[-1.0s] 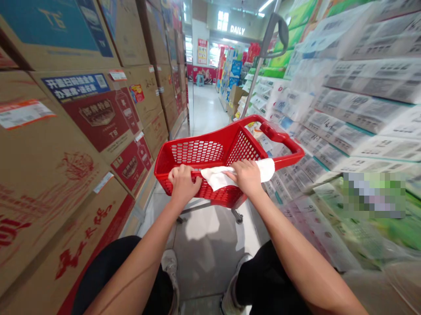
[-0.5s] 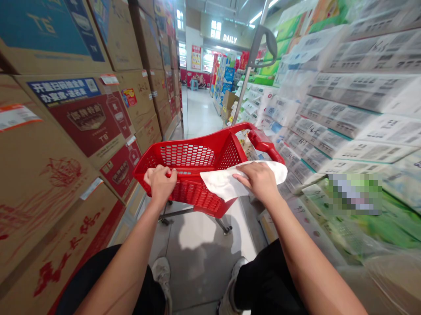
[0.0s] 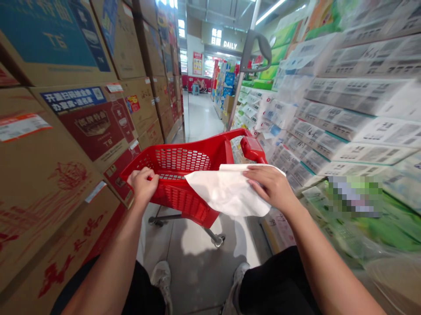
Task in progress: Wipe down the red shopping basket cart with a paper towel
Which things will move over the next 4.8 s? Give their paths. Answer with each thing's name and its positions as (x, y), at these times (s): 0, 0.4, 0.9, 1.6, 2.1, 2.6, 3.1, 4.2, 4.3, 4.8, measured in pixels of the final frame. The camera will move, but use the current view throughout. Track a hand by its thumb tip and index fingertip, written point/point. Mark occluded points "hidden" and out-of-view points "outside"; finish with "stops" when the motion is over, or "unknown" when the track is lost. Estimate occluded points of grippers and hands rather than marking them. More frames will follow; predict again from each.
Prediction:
red shopping cart: (191, 175) (193, 174) (197, 174) (190, 173) (184, 168) (194, 168) (202, 164) (210, 160) (207, 160) (203, 161)
white paper towel: (234, 190) (239, 191) (245, 190) (232, 172) (224, 181) (228, 170) (231, 177) (232, 168) (229, 169) (232, 172)
right hand: (250, 184)/(242, 177) (266, 176)/(255, 170) (268, 167)/(272, 173) (254, 139)/(254, 139) (213, 182)/(208, 171) (227, 161)/(225, 154) (208, 169)/(216, 163) (196, 174)/(200, 158) (196, 173)/(199, 157) (217, 170)/(219, 154)

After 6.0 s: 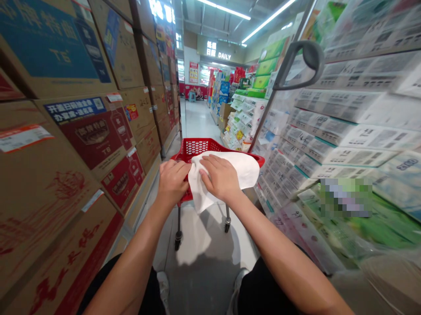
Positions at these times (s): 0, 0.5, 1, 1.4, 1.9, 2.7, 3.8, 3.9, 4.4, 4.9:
red shopping cart: (203, 166) (202, 167) (201, 167) (200, 167) (202, 167) (197, 170) (205, 178) (205, 177) (208, 181) (207, 185)
white paper towel: (222, 177) (238, 172) (228, 178) (229, 174) (221, 177) (232, 181) (222, 178) (225, 185) (233, 192) (239, 202)
left hand: (190, 173)/(193, 171) (190, 174)/(189, 168) (190, 175)/(190, 169) (176, 171)/(182, 158) (184, 179)/(187, 165) (154, 167)/(158, 161) (184, 185)/(179, 194) (179, 186)/(176, 195) (152, 174)/(162, 173) (145, 175)/(153, 175)
right hand: (201, 171)/(200, 161) (230, 166)/(230, 157) (212, 166)/(211, 159) (214, 167)/(213, 158) (199, 177)/(201, 162) (235, 174)/(227, 174) (226, 164)/(226, 175) (217, 173)/(220, 185) (222, 192)/(220, 180) (214, 205)/(213, 204)

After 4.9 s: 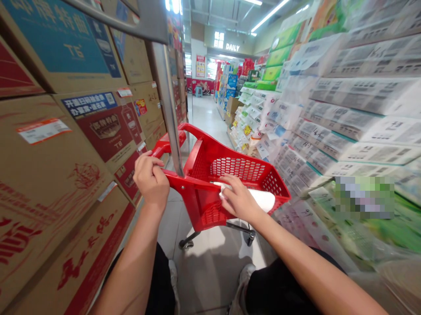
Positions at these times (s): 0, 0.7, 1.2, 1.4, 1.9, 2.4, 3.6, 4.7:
red shopping cart: (216, 179) (219, 179) (217, 176) (216, 176) (206, 173) (213, 172) (208, 172) (207, 170)
white paper towel: (248, 198) (247, 199) (247, 198) (240, 197) (247, 195) (228, 191) (226, 187) (225, 187)
left hand: (155, 168)/(163, 168) (159, 164)/(165, 167) (222, 189)/(219, 185) (219, 190)/(211, 185) (197, 181)/(196, 177) (200, 180)/(201, 182) (200, 179)/(201, 180) (198, 176)/(199, 176)
right hand: (222, 199)/(221, 199) (232, 192)/(242, 192) (225, 191)/(231, 189) (222, 191)/(227, 188) (244, 190)/(249, 189) (207, 182)/(212, 183) (205, 180)/(210, 180) (207, 179)/(213, 178)

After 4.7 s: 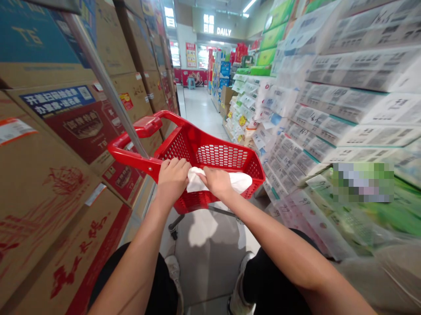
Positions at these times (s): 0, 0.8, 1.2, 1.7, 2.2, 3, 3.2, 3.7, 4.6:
red shopping cart: (199, 164) (203, 165) (206, 165) (198, 166) (206, 166) (197, 168) (199, 171) (192, 177) (190, 175)
white paper towel: (219, 181) (243, 183) (225, 182) (243, 184) (229, 181) (244, 184) (246, 191) (243, 194) (242, 191)
left hand: (189, 172)/(189, 172) (196, 174)/(193, 171) (197, 174)/(197, 174) (193, 178)/(191, 173) (201, 174)/(200, 174) (196, 180)/(193, 176) (198, 183)/(195, 179) (190, 190)/(186, 186) (189, 188)/(185, 182)
right hand: (198, 175)/(207, 173) (235, 179)/(241, 178) (201, 174)/(208, 173) (236, 180)/(242, 180) (210, 175)/(218, 175) (238, 181)/(245, 181) (229, 183)/(232, 183) (239, 187)/(242, 190) (242, 180)/(246, 186)

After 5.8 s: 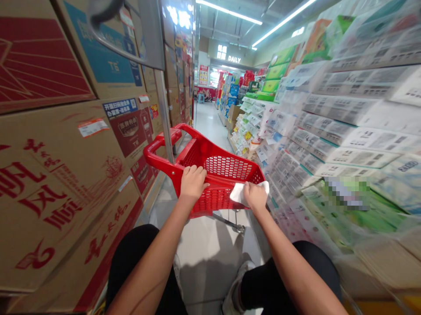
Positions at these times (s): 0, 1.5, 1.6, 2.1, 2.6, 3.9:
white paper towel: (247, 192) (246, 191) (247, 191) (227, 188) (247, 191) (227, 190)
right hand: (246, 185)/(246, 190) (245, 184)/(249, 189) (249, 184)/(252, 189) (214, 177)/(217, 182) (244, 183)/(248, 187) (214, 181)/(218, 185)

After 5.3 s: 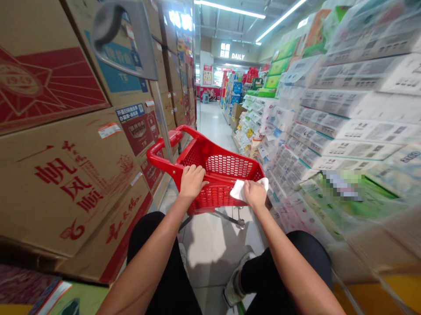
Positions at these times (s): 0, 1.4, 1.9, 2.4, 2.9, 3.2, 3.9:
red shopping cart: (209, 172) (205, 167) (205, 166) (205, 163) (206, 162) (208, 161) (209, 166)
white paper towel: (247, 189) (219, 201) (215, 196) (214, 194) (220, 190) (217, 190) (223, 194)
right hand: (246, 182)/(246, 186) (223, 197)/(227, 194) (202, 199)/(207, 200) (206, 192)/(209, 196) (222, 186)/(224, 191) (213, 192)/(214, 194) (224, 193)/(222, 188)

